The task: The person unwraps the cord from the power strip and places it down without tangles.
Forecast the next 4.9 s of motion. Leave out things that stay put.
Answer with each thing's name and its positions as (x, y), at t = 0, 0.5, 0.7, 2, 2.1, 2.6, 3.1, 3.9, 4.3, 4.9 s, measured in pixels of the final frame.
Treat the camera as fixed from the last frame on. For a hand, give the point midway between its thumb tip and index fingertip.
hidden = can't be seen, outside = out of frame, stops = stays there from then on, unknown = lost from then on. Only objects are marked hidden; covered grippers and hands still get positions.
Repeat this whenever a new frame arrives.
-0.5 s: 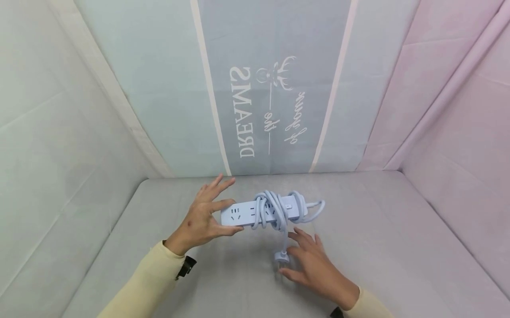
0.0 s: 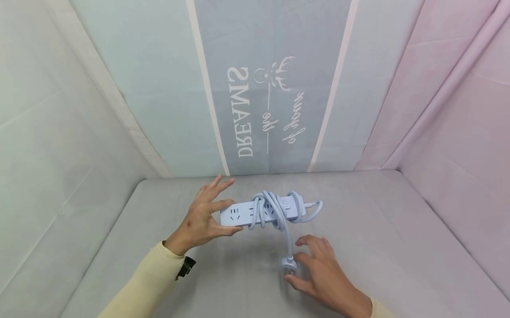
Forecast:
light blue power strip with cord and plug: (262, 211) (263, 211) (263, 211) (260, 214) (260, 213) (260, 219) (262, 217) (262, 217) (262, 217) (259, 221)
right hand: (294, 276) (301, 279) (305, 277) (328, 264) (330, 262) (334, 247) (340, 222) (337, 202) (334, 203) (322, 215)

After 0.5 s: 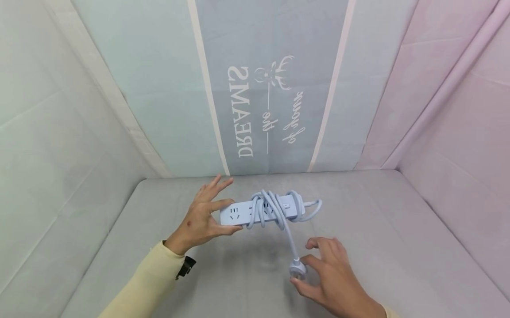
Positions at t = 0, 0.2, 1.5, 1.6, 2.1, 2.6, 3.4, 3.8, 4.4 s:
light blue power strip with cord and plug: (262, 210) (262, 210) (259, 213) (259, 212) (259, 218) (262, 216) (262, 216) (262, 216) (258, 220)
right hand: (300, 278) (305, 277) (327, 263) (329, 260) (334, 246) (339, 221) (337, 201) (334, 202) (322, 215)

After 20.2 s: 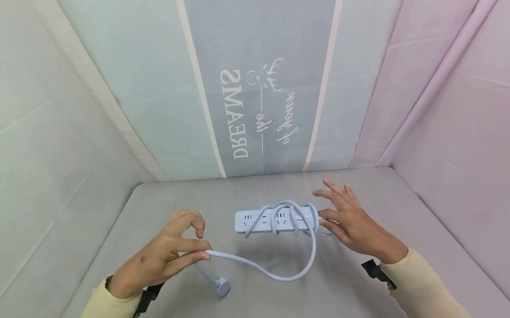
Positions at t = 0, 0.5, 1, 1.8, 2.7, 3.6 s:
light blue power strip with cord and plug: (277, 219) (277, 220) (275, 228) (275, 231) (275, 228) (275, 234)
left hand: (209, 262) (201, 243) (194, 224) (180, 189) (181, 174) (190, 182)

